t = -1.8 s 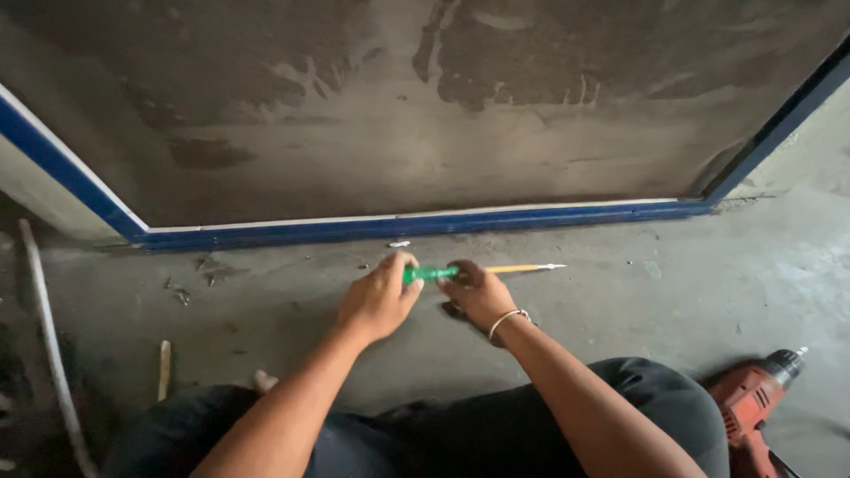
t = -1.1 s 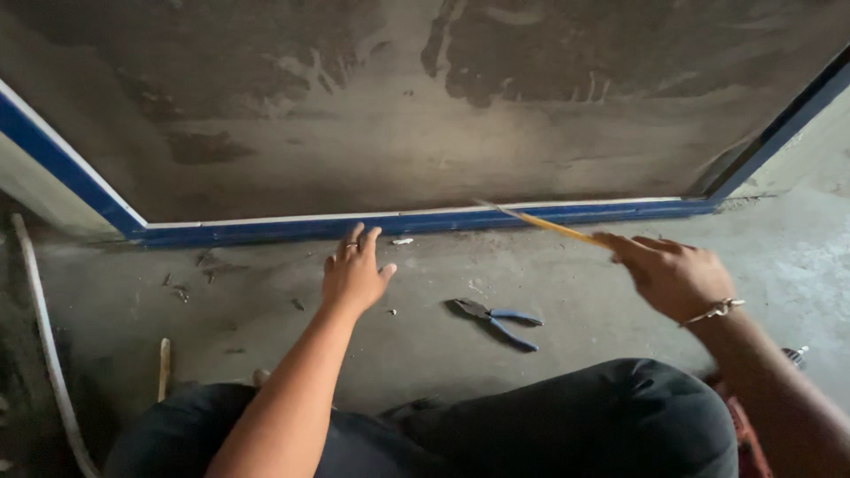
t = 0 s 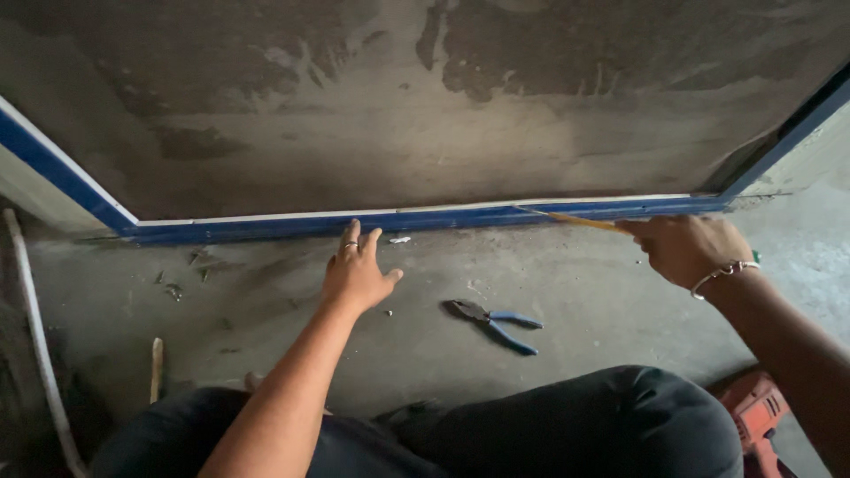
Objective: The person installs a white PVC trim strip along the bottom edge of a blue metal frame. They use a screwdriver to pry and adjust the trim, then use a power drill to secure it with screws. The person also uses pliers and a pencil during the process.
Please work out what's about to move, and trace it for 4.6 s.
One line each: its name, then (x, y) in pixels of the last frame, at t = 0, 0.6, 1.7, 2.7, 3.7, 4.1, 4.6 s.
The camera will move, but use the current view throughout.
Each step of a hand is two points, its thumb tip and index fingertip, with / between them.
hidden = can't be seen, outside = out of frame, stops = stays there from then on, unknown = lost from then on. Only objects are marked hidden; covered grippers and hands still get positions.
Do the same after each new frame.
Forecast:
screwdriver with green handle and yellow shaft: (616, 228) (598, 227) (490, 233) (385, 334) (373, 308) (388, 389) (286, 317)
long white PVC trim strip: (404, 210) (404, 210) (404, 210) (413, 186) (408, 187) stops
blue metal frame with brown panel: (416, 106) (416, 106) (416, 106) (430, 85) (421, 87) stops
left hand: (398, 275)/(373, 228) (399, 278)/(378, 234) (335, 220)/(336, 233) (328, 203)/(333, 202) (335, 197)/(340, 202) stops
right hand: (647, 241)/(621, 222) (631, 241)/(610, 227) (504, 245)/(500, 236) (410, 344)/(405, 332) (353, 324)/(352, 316) (347, 344)/(342, 330) (307, 332)/(310, 321)

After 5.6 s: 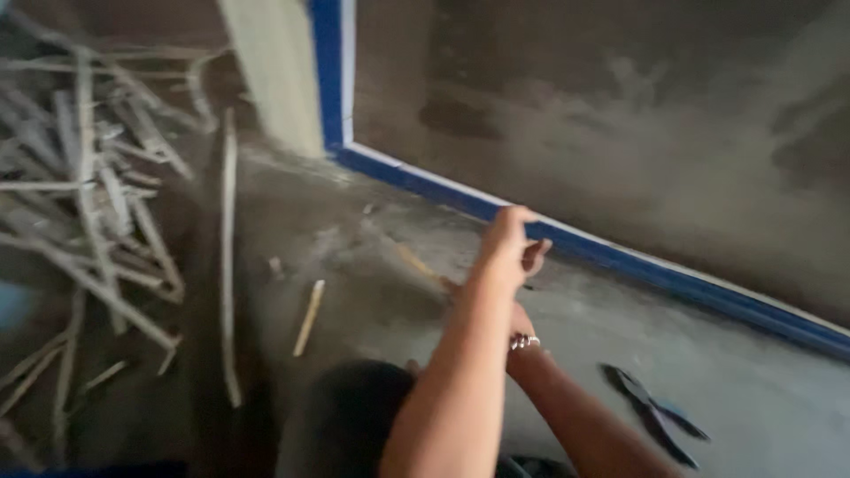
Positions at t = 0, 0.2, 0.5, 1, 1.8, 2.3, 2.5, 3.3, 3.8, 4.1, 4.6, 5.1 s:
screwdriver with green handle and yellow shaft: (438, 281) (505, 360) (736, 406) (783, 395) (776, 337) (688, 314) (603, 291) (757, 350) (762, 346) (786, 337) (704, 357) (750, 317)
long white PVC trim strip: (604, 242) (593, 255) (594, 257) (594, 257) (594, 257) (594, 257) (594, 257) (594, 257) (594, 257) (594, 257) (567, 253) (566, 254)
left hand: (530, 215)/(530, 223) (522, 218)/(516, 229) (501, 229)/(499, 236) (547, 262)/(541, 242) (530, 252)/(531, 243) (529, 253)/(528, 243) (523, 254)/(523, 241) stops
right hand: (465, 314)/(455, 305) (544, 385)/(523, 364) (741, 434)/(727, 393) (812, 433)/(786, 390) (806, 355)/(786, 341) (715, 334)/(698, 316) (638, 307)/(618, 295) (785, 368)/(763, 350) (779, 359)/(766, 347) (808, 343)/(784, 337) (739, 382)/(715, 362) (785, 335)/(753, 321)

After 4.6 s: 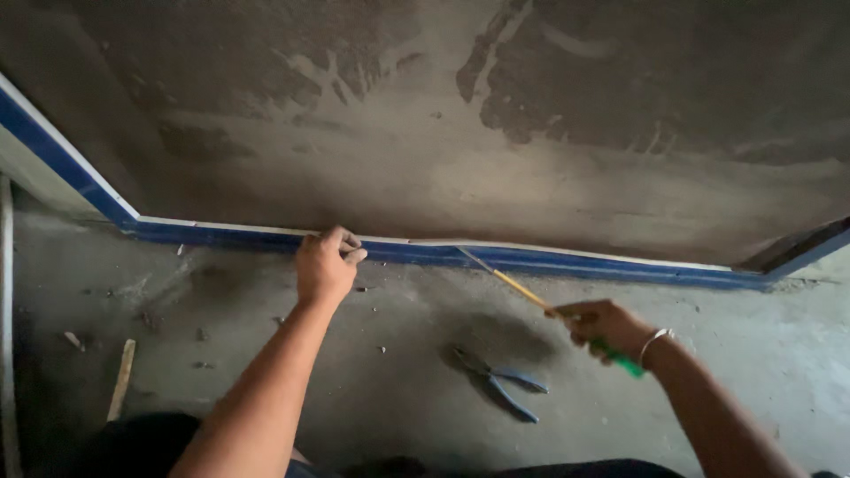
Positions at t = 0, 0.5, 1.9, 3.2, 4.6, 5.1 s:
screwdriver with green handle and yellow shaft: (546, 307) (573, 260) (505, 268) (385, 243) (342, 226) (363, 238)
long white PVC trim strip: (412, 240) (408, 242) (413, 240) (374, 232) (375, 228) (388, 230)
left hand: (363, 251)/(352, 245) (362, 252)/(351, 245) (362, 250)/(354, 249) (275, 328)/(278, 264) (279, 326)/(284, 282) (282, 325)/(281, 298)
right hand: (574, 322)/(557, 309) (599, 270)/(576, 263) (522, 274)/(507, 261) (437, 255)/(438, 236) (393, 241)/(392, 223) (401, 250)/(397, 229)

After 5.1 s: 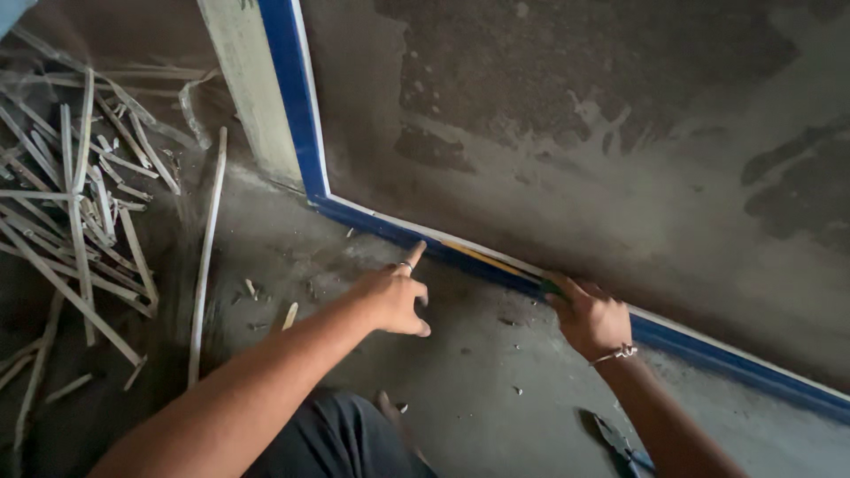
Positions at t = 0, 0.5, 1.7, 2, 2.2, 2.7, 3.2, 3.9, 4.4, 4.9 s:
screwdriver with green handle and yellow shaft: (511, 271) (477, 238) (455, 249) (453, 246) (436, 233) (427, 256) (652, 380) (558, 354) stops
long white PVC trim strip: (531, 268) (510, 259) (479, 244) (568, 282) (592, 292) (573, 285) (573, 285) (571, 287) (570, 286) (584, 280)
left hand: (422, 334)/(421, 305) (418, 333)/(415, 309) (414, 335)/(409, 313) (425, 338)/(414, 309) (420, 337)/(413, 310) (416, 330)/(408, 295) (455, 259)/(445, 248) (442, 227)/(443, 233) (439, 226)/(438, 225) (470, 203)/(466, 205)
right hand: (551, 296)/(552, 274) (529, 256)/(527, 238) (489, 276)/(487, 256) (481, 270)/(481, 248) (467, 253)/(468, 235) (460, 284)/(462, 260) (618, 383)/(624, 376) (595, 372)/(593, 341) (590, 372)/(590, 341) (587, 370)/(587, 344)

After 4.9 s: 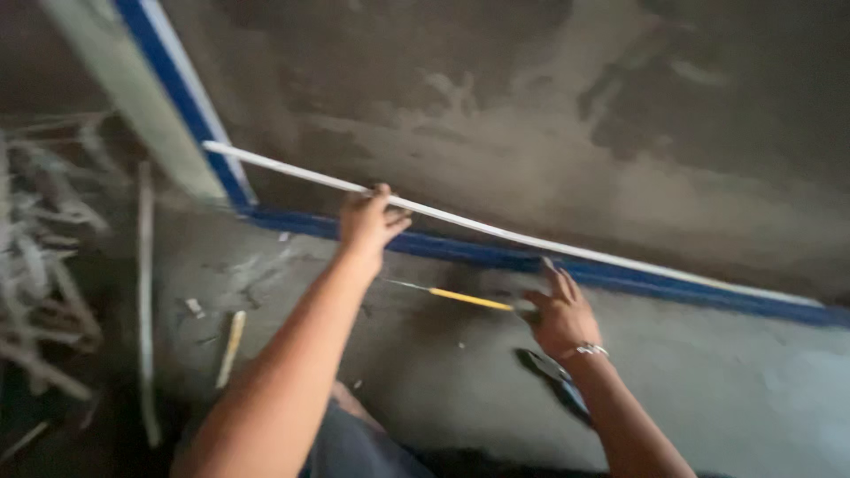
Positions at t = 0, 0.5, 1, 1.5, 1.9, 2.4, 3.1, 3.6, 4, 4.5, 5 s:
screwdriver with green handle and yellow shaft: (494, 305) (633, 319) (616, 307) (620, 302) (623, 303) (624, 300) (633, 298) (633, 294) (647, 290) (649, 293) (680, 286)
long white PVC trim strip: (498, 232) (509, 231) (518, 222) (525, 221) (523, 220) (523, 220) (524, 220) (522, 220) (527, 216) (529, 217) (542, 220)
left hand: (387, 185)/(386, 188) (409, 192)/(419, 193) (409, 193)/(418, 180) (413, 190)/(420, 169) (410, 190)/(418, 168) (411, 191)/(418, 168) (409, 190)/(415, 166) (407, 191)/(415, 169) (407, 192)/(416, 167) (404, 193)/(413, 167) (413, 194)/(423, 171)
right hand: (524, 314)/(522, 291) (591, 321)/(583, 319) (593, 304)/(578, 295) (599, 304)/(582, 293) (606, 299)/(592, 289) (605, 297)/(592, 290) (616, 294)/(604, 289) (614, 285)/(604, 278) (633, 283)/(621, 277) (638, 282)/(628, 280) (662, 275)/(652, 271)

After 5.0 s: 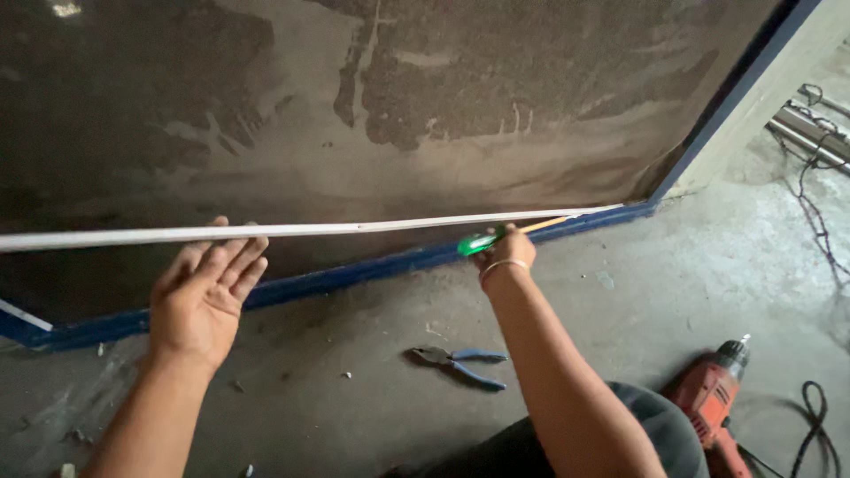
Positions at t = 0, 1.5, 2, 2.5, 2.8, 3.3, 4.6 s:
screwdriver with green handle and yellow shaft: (521, 231) (536, 223) (525, 226) (523, 229) (536, 222) (540, 225) (581, 222)
long white PVC trim strip: (359, 227) (345, 236) (340, 240) (336, 249) (338, 191) (335, 234) (365, 98)
left hand: (221, 249)/(227, 220) (287, 290)/(283, 276) (286, 289)/(283, 275) (283, 290)/(281, 275) (283, 287)/(280, 274) (283, 288)/(280, 274) (277, 290)/(274, 278)
right hand: (505, 226)/(498, 227) (497, 216)/(488, 224) (495, 216)/(486, 224) (490, 215)/(485, 220) (507, 214)/(498, 219) (517, 211)/(515, 224) (556, 213)/(553, 218)

